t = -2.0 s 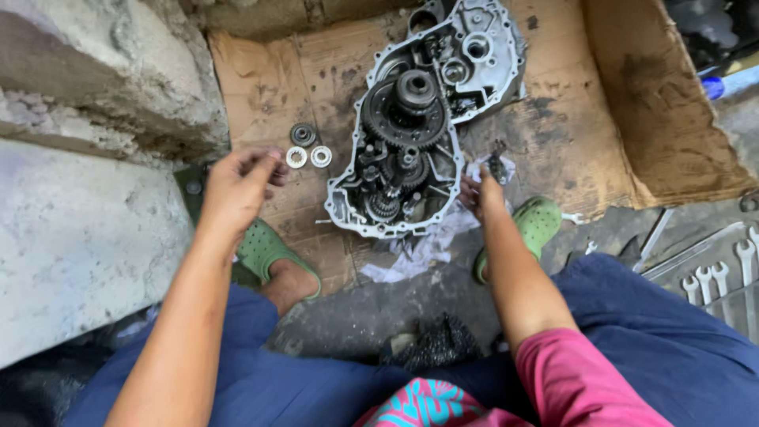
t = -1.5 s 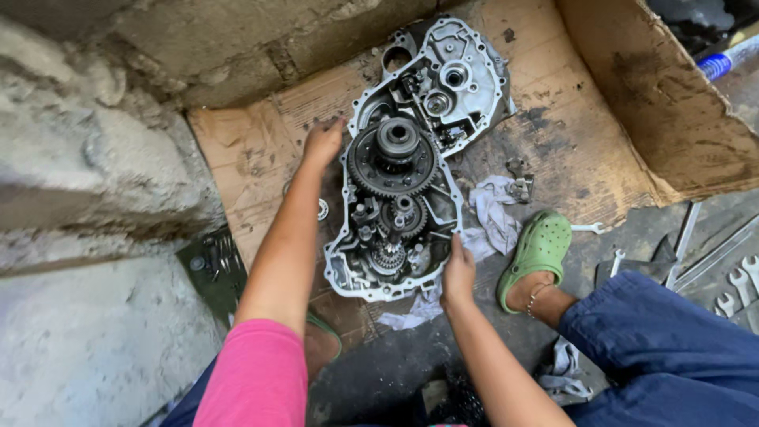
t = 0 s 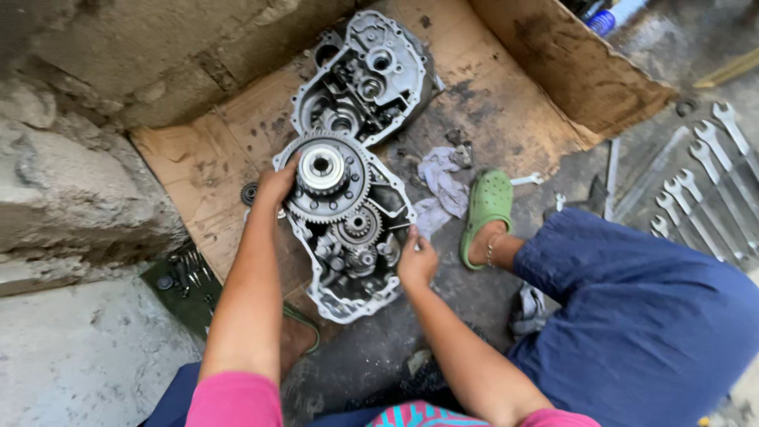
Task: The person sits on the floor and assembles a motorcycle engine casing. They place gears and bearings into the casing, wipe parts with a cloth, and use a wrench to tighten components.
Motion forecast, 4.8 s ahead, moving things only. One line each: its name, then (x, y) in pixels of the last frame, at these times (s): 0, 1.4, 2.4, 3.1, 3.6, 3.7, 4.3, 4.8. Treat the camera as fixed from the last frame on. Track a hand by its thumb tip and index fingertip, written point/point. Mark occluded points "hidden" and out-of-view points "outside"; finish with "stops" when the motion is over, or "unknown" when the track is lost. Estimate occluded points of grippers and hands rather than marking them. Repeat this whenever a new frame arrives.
engine casing half with gears: (344, 223) (347, 258) (361, 181) (361, 181) (362, 179) (361, 180) (366, 178) (369, 182)
left hand: (304, 148)/(290, 162) (276, 252)/(279, 254) (292, 176)/(293, 183) (291, 180)/(292, 192) (295, 173)/(289, 197) (294, 173)/(292, 192) (289, 178)/(296, 184) (289, 189)/(296, 197)
right hand: (412, 226)/(413, 239) (395, 202)/(412, 204) (408, 137)/(424, 141) (397, 128)/(414, 129) (451, 141)/(457, 142) (454, 144)/(458, 149) (453, 145)/(451, 157) (468, 161)/(461, 175)

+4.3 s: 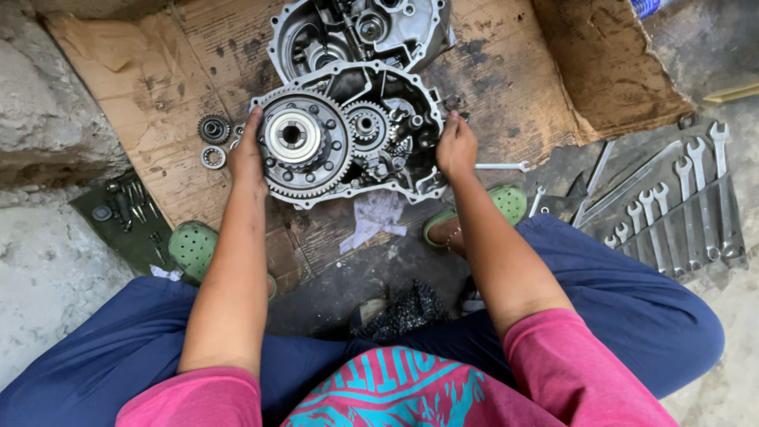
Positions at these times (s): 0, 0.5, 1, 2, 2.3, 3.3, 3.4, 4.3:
engine casing half with gears: (350, 134) (350, 149) (352, 156) (378, 148) (384, 148) (350, 144) (343, 142) (349, 137)
steel roller bearing: (213, 157) (213, 157) (213, 157) (213, 157) (213, 157) (187, 159) (159, 130) (364, 122)
left hand: (258, 113)/(266, 120) (256, 127)/(265, 137) (259, 134)/(267, 144) (249, 134)/(271, 145) (254, 137)/(276, 135) (200, 144)/(188, 142) (175, 130)/(161, 119) (348, 143)/(361, 102)
right hand: (453, 110)/(448, 121) (466, 130)/(454, 143) (465, 138)/(457, 156) (473, 115)/(480, 140) (473, 115)/(480, 137) (452, 118)/(460, 137) (448, 115)/(456, 134) (436, 111)/(437, 133)

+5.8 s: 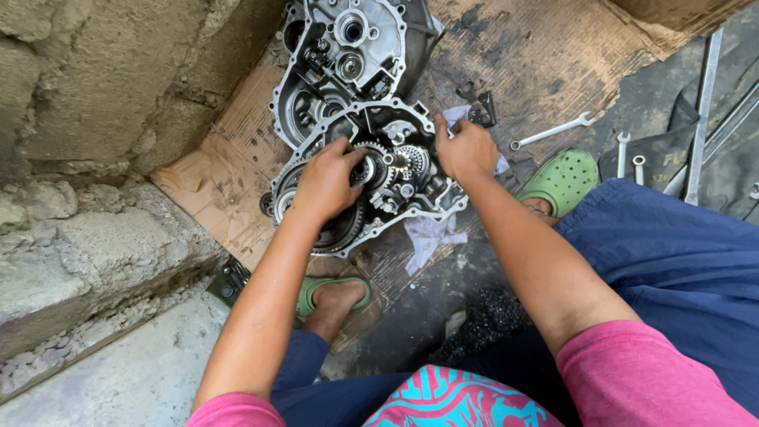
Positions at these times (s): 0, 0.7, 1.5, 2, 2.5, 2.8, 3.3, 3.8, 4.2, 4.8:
steel roller bearing: (362, 168) (363, 167) (370, 165) (362, 166) (363, 167) (329, 182) (340, 239) (321, 238) (326, 222) (266, 204)
left hand: (359, 187)/(364, 151) (370, 183)/(352, 165) (371, 187)/(363, 151) (371, 186)/(348, 144) (371, 184)/(353, 156) (335, 199)/(348, 156) (315, 278)/(363, 184) (313, 223)/(353, 203) (356, 235)/(343, 194) (242, 195)/(257, 184)
right hand: (438, 117)/(455, 136) (437, 117)/(455, 133) (437, 116)/(455, 132) (438, 116)/(456, 133) (438, 116)/(457, 133) (438, 116)/(457, 129) (439, 114)/(459, 127) (438, 113)/(458, 125) (438, 114)/(457, 126) (438, 103)/(459, 111)

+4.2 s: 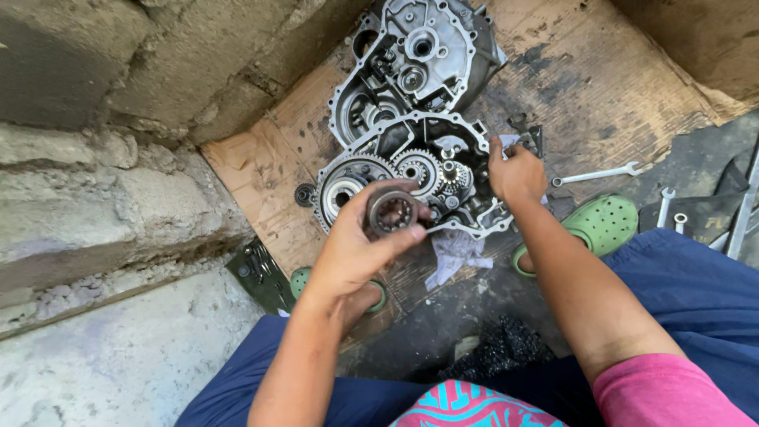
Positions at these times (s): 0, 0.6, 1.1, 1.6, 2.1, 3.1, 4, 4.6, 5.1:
engine casing half with gears: (417, 178) (403, 191) stops
steel roller bearing: (393, 212) (316, 191) (317, 183) (330, 181) (323, 177) (316, 181) (311, 185) (306, 187) (322, 175)
pale lilac rag: (457, 254) (457, 254) (457, 254) (462, 249) (574, 126) (492, 228) (547, 161) (524, 144) (748, 13)
left hand: (417, 230)/(410, 191) (294, 180)/(309, 173) (293, 177)/(314, 161) (304, 178)/(329, 162) (294, 170)/(320, 154) (290, 177)/(316, 164) (285, 180)/(311, 172) (306, 165)/(308, 166) (319, 156)/(320, 156)
right hand: (493, 139)/(507, 155) (496, 128)/(512, 141) (507, 192)/(526, 187) (473, 246)/(477, 239) (616, 111)/(589, 109) (479, 241)/(485, 214) (604, 143)/(595, 140) (494, 167)/(510, 163) outside

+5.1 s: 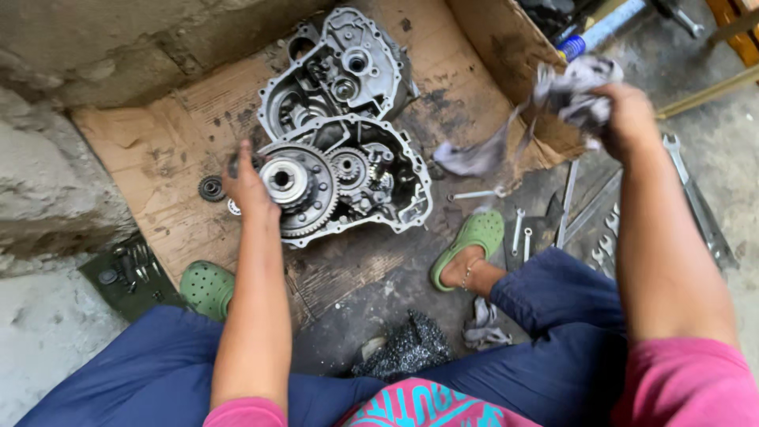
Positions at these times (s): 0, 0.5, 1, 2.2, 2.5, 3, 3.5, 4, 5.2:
steel roller bearing: (241, 165) (244, 163) (260, 143) (237, 122) (311, 132) (289, 177) (268, 219) hidden (290, 242)
pale lilac rag: (569, 97) (415, 73) (371, 162) (470, 98) (409, 116) (285, 184) (307, 224) (319, 212) (335, 222)
left hand: (242, 143)/(240, 145) (217, 142)/(250, 147) (236, 119)/(259, 124) (207, 105)/(236, 103) (269, 104)/(323, 112) (240, 214)/(269, 203) (241, 181)/(278, 195) (264, 200)/(282, 197) (272, 197)/(292, 204)
right hand: (598, 85)/(584, 93) (429, 88)/(420, 91) (387, 137)/(389, 139) (520, 77)/(508, 77) (469, 109)/(444, 68) (254, 170)/(283, 173) (281, 231)/(303, 225) (300, 194)/(322, 197) (327, 238)/(322, 188)

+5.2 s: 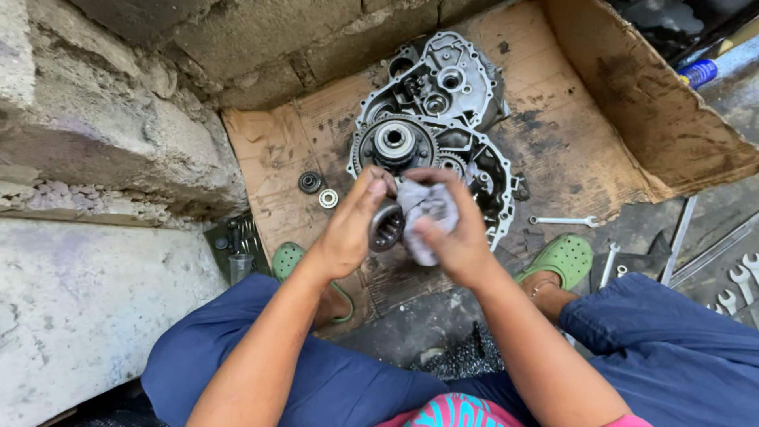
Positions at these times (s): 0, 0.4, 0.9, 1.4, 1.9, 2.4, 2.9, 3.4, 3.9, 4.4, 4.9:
steel roller bearing: (385, 227) (415, 182) hidden hidden hidden (279, 181) (256, 177) (235, 170) (230, 159) (224, 166) (224, 157)
pale lilac rag: (427, 213) (437, 197) (392, 220) (400, 224) (412, 232) (502, 135) (478, 152) (494, 135) (467, 145) (459, 150) (455, 150)
left hand: (378, 185)/(391, 195) (407, 186)/(400, 180) (350, 202)/(371, 187) (363, 195)/(379, 188) (352, 177)/(371, 180) (232, 158)/(275, 160) (205, 158)/(259, 159) (181, 152)/(242, 152) (171, 141)/(228, 137) (167, 150)/(229, 145) (167, 140)/(231, 140)
right hand: (419, 226)/(420, 183) (421, 192)/(435, 178) (384, 222)/(388, 210) (386, 210)/(394, 201) (402, 235)/(402, 218) (452, 148)/(462, 129) (454, 172)/(454, 162) (475, 118)/(491, 96) (459, 168)/(452, 147) (465, 166)/(471, 157) (456, 169)/(465, 151)

